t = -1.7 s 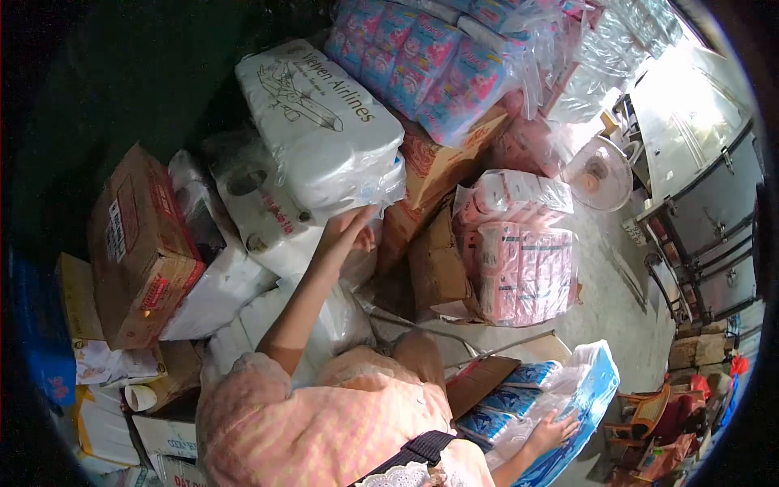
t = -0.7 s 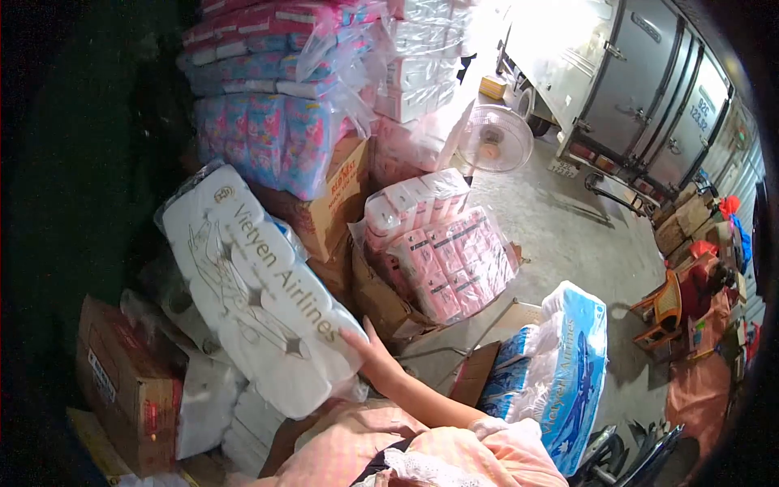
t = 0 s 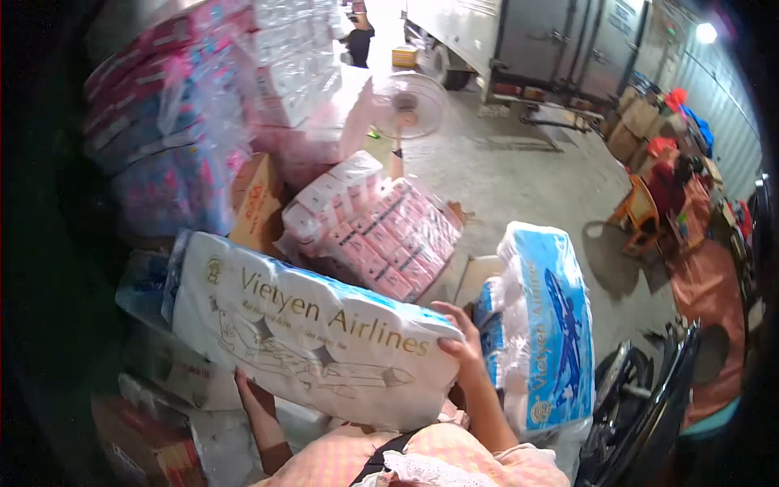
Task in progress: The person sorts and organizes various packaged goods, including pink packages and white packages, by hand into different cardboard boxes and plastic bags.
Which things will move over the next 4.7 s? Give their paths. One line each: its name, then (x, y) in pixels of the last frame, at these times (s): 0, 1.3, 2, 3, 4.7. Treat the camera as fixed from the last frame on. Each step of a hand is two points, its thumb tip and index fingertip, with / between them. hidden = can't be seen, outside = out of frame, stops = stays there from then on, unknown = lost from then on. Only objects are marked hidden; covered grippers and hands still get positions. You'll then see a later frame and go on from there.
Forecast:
white Vietyen Airlines toilet roll pack: (314, 335) (562, 329) (555, 308) (534, 297) (534, 297)
blue Vietyen Airlines toilet roll pack: (146, 287) (146, 287) (146, 287) (180, 333) (599, 321)
left hand: (232, 369)/(241, 352) (541, 271)/(518, 290) (309, 321)/(319, 326) (271, 378)/(283, 380) (549, 336)/(556, 279)
right hand: (442, 345)/(438, 305) (619, 410)/(614, 403) (571, 336)/(589, 312) (292, 363)/(302, 355) (624, 429)/(617, 410)

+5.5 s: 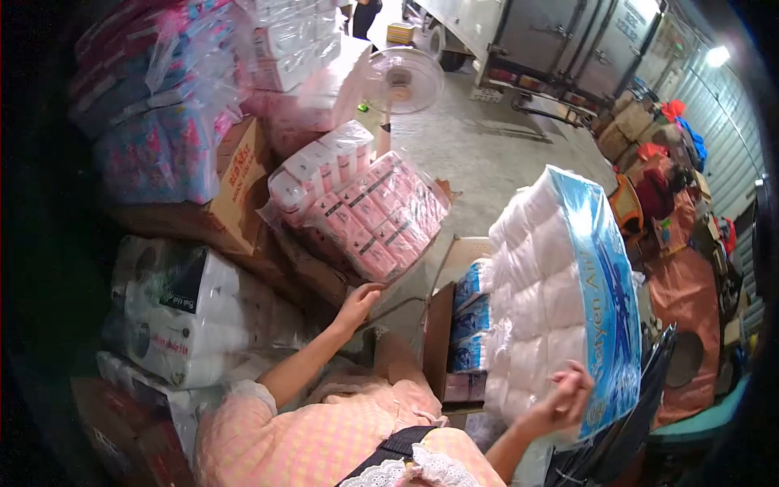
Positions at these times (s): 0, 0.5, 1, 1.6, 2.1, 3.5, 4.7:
pink tissue multipack: (383, 217) (383, 217) (382, 216) (382, 215) (404, 216) (215, 303) (163, 277)
left hand: (378, 293)/(383, 288) (338, 241)/(323, 241) (333, 204)/(320, 208) (334, 199)/(325, 197) (378, 255)/(343, 225) (188, 373)/(192, 349) (275, 205)/(261, 183)
right hand: (574, 378)/(569, 367) (438, 269)/(426, 279) (425, 246)/(417, 253) (429, 225)/(414, 238) (434, 229)/(413, 228) (327, 253)/(328, 225) (370, 309)/(369, 274)

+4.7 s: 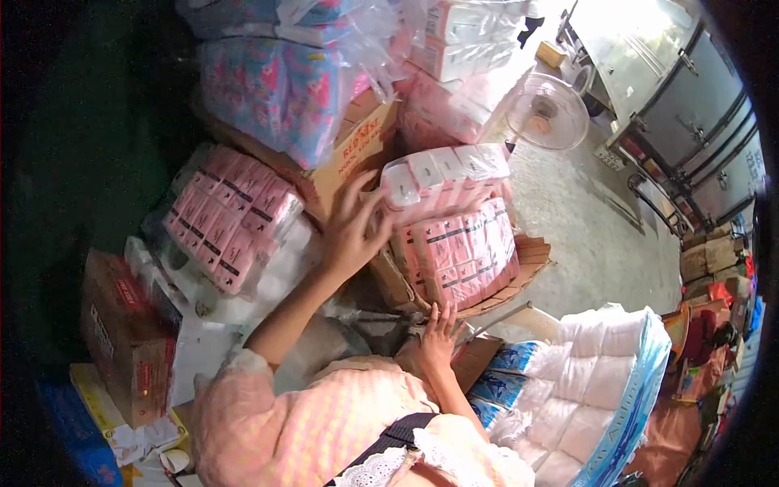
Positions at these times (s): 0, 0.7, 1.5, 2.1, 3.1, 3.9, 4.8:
pink tissue multipack: (446, 180) (441, 203) (363, 249) (216, 224) (256, 201) stops
pink tissue multipack: (463, 253) (463, 253) (463, 253) (463, 253) (463, 253) (464, 253) (521, 270)
left hand: (389, 218)/(384, 188) (450, 225)/(440, 176) (316, 319)/(276, 236) (174, 251)/(180, 245) (420, 252)/(418, 220) (448, 246)/(427, 231) (516, 301)/(515, 254)
right hand: (421, 336)/(438, 306) (422, 336)/(439, 306) (410, 316)/(414, 298) (388, 310)/(404, 275) (408, 327)/(420, 287) (406, 331)/(420, 289) (408, 317)/(421, 286)

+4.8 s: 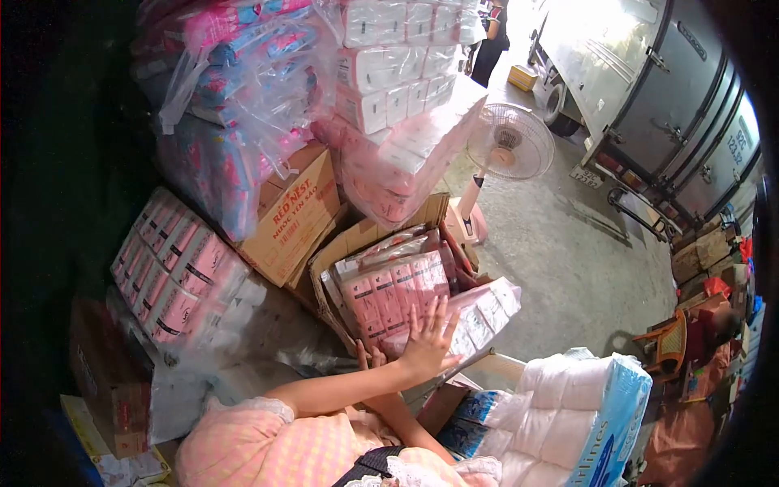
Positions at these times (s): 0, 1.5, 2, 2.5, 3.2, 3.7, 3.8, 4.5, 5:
pink tissue multipack: (469, 323) (403, 308) (328, 292) (166, 281) (147, 250) (149, 238) (150, 238) (154, 245) (150, 247)
left hand: (461, 357)/(456, 310) (387, 360)/(354, 299) (294, 391)/(228, 311) (170, 377)/(148, 346) (112, 279)/(105, 261) (94, 273)/(106, 265) (101, 275)/(114, 263) (129, 298)/(122, 281) (307, 304)/(312, 288)
right hand: (353, 374)/(361, 345) (356, 388)/(352, 367) (325, 390)/(326, 377) (233, 394)/(210, 352) unknown

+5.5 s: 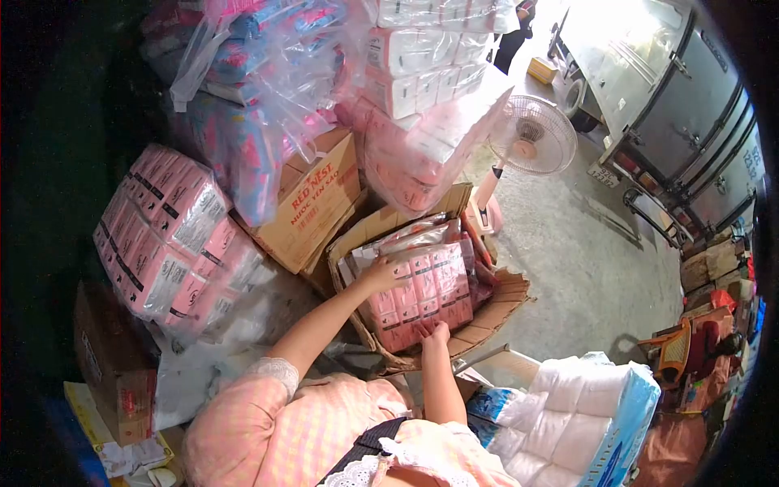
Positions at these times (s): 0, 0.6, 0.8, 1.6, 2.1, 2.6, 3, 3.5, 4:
pink tissue multipack: (420, 295) (425, 297) (442, 293) (347, 265) (174, 233) (131, 200) (138, 200) (142, 192) (141, 192)
bunch of orange-patterned plastic packets: hidden hidden hidden hidden (396, 273) (396, 273) (396, 273) (396, 273) (423, 259)
left hand: (408, 288)/(395, 260) (410, 286)/(393, 282) (433, 328)/(417, 298) (311, 335)/(270, 294) (132, 349)/(133, 327) (76, 248)/(89, 231) (81, 261)/(64, 255) (108, 250)/(99, 233) (123, 260)/(102, 249)
right hand: (437, 320)/(431, 317) (439, 323)/(436, 316) (436, 319)/(431, 308) (423, 302)/(410, 267) (375, 298)/(373, 242) (366, 335)/(372, 332) (367, 333)/(370, 339) (397, 309)/(388, 315) (417, 290)/(409, 295)

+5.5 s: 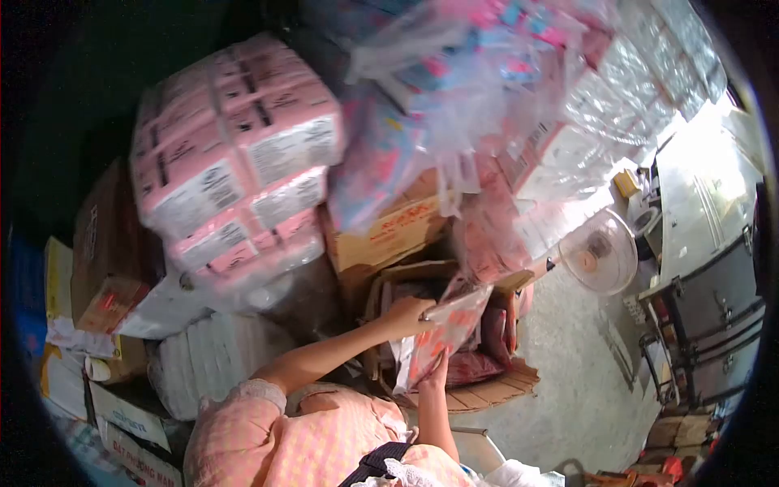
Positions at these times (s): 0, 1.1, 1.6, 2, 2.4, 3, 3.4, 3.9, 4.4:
bunch of orange-patterned plastic packets: (444, 331) (138, 384) (83, 344) (118, 323) (143, 352) (178, 357) (194, 354) (197, 367) (185, 387)
red-orange patterned plastic packet: hidden hidden hidden hidden hidden (117, 353) (196, 362) (184, 357) (184, 357)
left hand: (434, 329)/(431, 310) (184, 367)/(184, 339) (103, 352)/(104, 317) (136, 335)/(149, 322) (158, 357)/(169, 351) (124, 375)/(129, 372) (196, 382)/(199, 377) (203, 379)/(217, 378) (196, 361)/(212, 360)
right hand: (447, 349)/(436, 341) (213, 381)/(205, 357) (151, 324)/(148, 301) (195, 352)/(212, 332) (219, 367)/(232, 349) (236, 384)/(244, 357) (246, 397)/(264, 357) (262, 405)/(278, 380) (277, 405)/(276, 409)

